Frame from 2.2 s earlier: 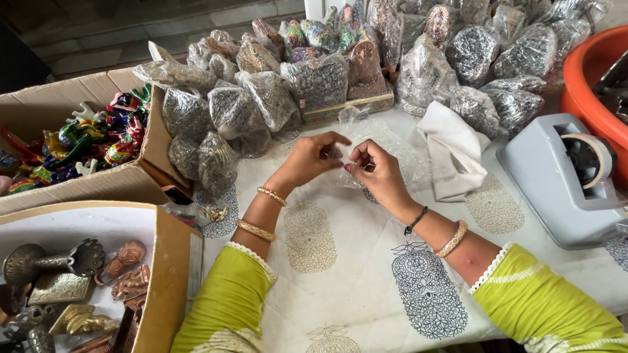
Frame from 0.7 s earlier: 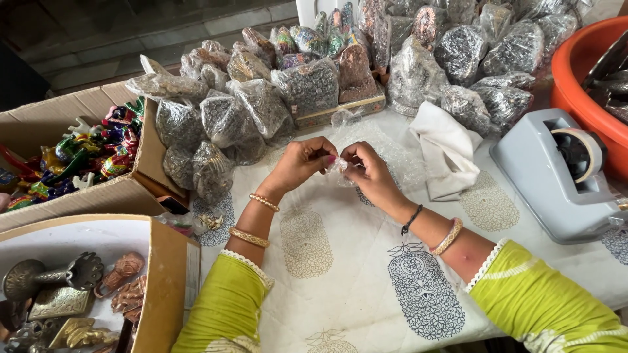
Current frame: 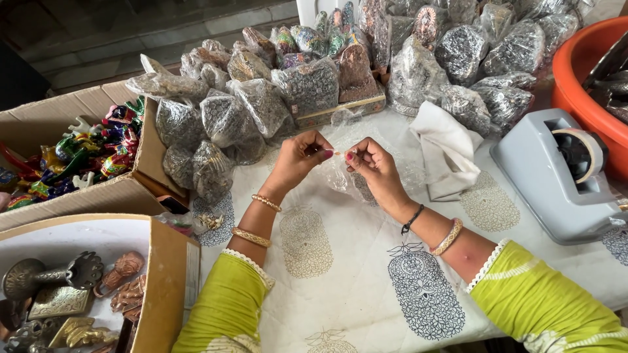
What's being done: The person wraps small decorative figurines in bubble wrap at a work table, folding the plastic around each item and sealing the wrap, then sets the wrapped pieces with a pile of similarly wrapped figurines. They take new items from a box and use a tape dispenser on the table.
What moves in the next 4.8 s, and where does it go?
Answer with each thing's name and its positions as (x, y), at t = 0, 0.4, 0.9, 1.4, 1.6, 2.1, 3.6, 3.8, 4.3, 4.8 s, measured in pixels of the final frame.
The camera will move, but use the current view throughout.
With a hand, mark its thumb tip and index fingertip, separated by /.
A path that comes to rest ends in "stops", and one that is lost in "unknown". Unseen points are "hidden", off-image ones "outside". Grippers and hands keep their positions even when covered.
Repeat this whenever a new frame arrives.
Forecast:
clear bubble wrap sheet: (367, 169) (365, 170) (361, 166) (344, 158) (342, 156) (343, 156) (350, 161) (351, 160) (351, 165) (356, 167)
left hand: (332, 155)/(329, 152) (341, 160)/(339, 153) (347, 163)/(346, 147) (347, 171)/(339, 141) (346, 166)/(338, 142) (337, 160)/(331, 151) (347, 172)/(333, 170) (347, 174)/(332, 172) (326, 165)/(328, 154) (307, 189)/(316, 190)
right hand: (348, 156)/(351, 159) (352, 154)/(351, 154) (352, 155)/(352, 149) (357, 152)/(355, 146) (345, 160)/(346, 151) (349, 155)/(351, 152) (349, 158)/(348, 160) (350, 156)/(348, 158) (355, 156)/(351, 145) (382, 165)/(394, 150)

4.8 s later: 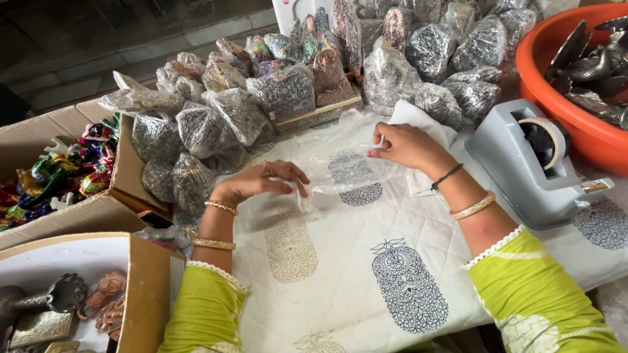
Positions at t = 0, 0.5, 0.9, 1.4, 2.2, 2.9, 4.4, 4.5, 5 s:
clear bubble wrap sheet: (341, 165) (341, 162) (341, 161) (345, 158) (340, 162) (337, 168) (327, 171) (320, 175) (323, 181)
left hand: (294, 190)/(304, 190) (352, 188)/(345, 155) (356, 197)/(345, 162) (349, 189)/(337, 154) (319, 187)/(294, 155) (346, 179)/(328, 144) (307, 217)/(281, 183) (299, 221)/(274, 188) (306, 238)/(309, 221)
right hand: (368, 161)/(378, 146) (376, 148)/(390, 141) (377, 157)/(379, 138) (413, 129)/(408, 123) (397, 181)/(376, 143) (403, 184)/(380, 150) (352, 176)/(348, 144) stops

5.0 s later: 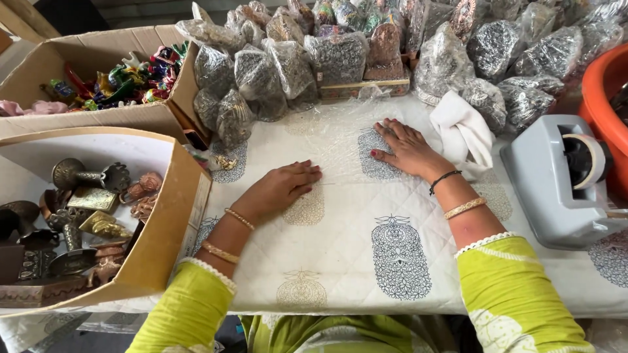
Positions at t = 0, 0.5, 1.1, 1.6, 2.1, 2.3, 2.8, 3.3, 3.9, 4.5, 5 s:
left hand: (313, 188)/(321, 176) (301, 189)/(302, 189) (317, 177)/(313, 177) (312, 169)/(309, 170) (316, 173)/(313, 172) (318, 173)/(310, 172) (312, 172)/(309, 173) (314, 174)/(309, 175) (310, 175)/(314, 175) (308, 171)/(307, 170) (318, 178)/(309, 175)

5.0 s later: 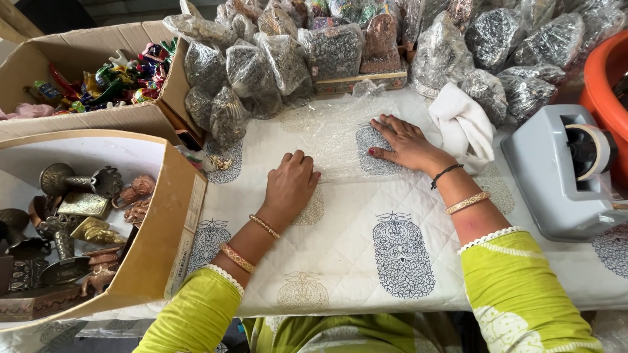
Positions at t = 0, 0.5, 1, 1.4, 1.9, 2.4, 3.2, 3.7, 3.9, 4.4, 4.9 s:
left hand: (317, 173)/(308, 171) (308, 172)/(303, 170) (303, 172)/(298, 170) (300, 176)/(297, 173) (315, 171)/(301, 170) (302, 170)/(297, 171) (288, 165)/(284, 168) (299, 182)/(309, 176) (293, 179)/(302, 177) (230, 229)/(243, 224) (361, 155)/(361, 122)

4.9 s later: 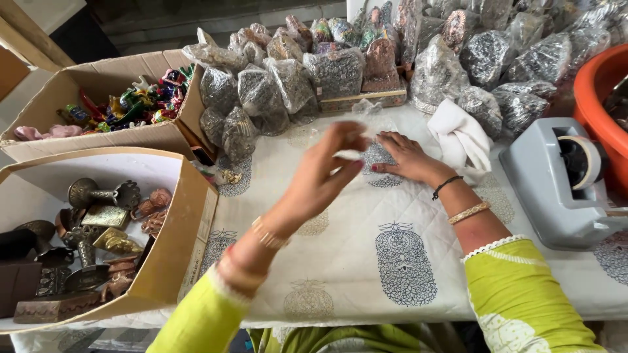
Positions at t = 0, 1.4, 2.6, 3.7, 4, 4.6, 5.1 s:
clear bubble wrap sheet: (355, 159) (367, 158) (374, 154) (362, 164) (366, 161) (375, 152) (369, 150)
left hand: (359, 161)/(358, 131) (388, 171)/(390, 154) (394, 168)/(396, 149) (389, 172)/(382, 143) (395, 181)/(395, 161) (396, 180)/(402, 157) (348, 125)/(348, 116)
right hand: (374, 168)/(376, 135) (482, 178)/(476, 170) outside/(610, 325) (489, 180)/(483, 170) (377, 135)/(376, 131) (386, 106)/(388, 97) (367, 136)/(378, 125)

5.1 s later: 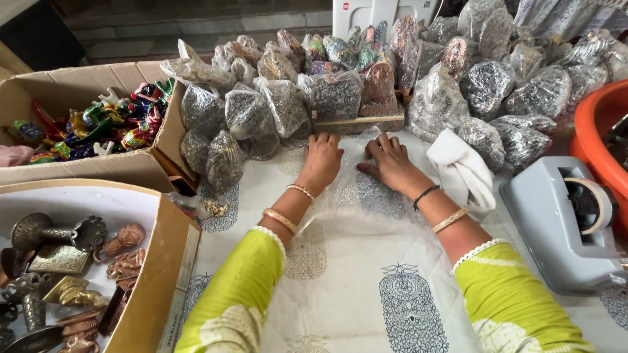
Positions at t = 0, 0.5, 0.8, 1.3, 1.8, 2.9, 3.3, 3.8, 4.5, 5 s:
clear bubble wrap sheet: (363, 182) (360, 177) (362, 183) (368, 195) (367, 196) (362, 199) stops
silver fan-tailed metal figurine: outside outside outside outside outside outside outside outside outside (473, 157)
left hand: (339, 152)/(339, 142) (331, 151)/(333, 142) (324, 150)/(329, 147) (338, 150)/(337, 144) (337, 195)/(321, 190) (381, 211)/(375, 169) (381, 208)/(376, 172) (381, 207)/(376, 172) (380, 201)/(376, 167) (358, 154)/(382, 146)
right hand: (361, 167)/(371, 155) (391, 174)/(367, 151) (373, 187)/(366, 148) (364, 203)/(363, 151) (359, 204)/(361, 152) (501, 124)/(525, 78) outside outside outside (438, 161)/(440, 139)

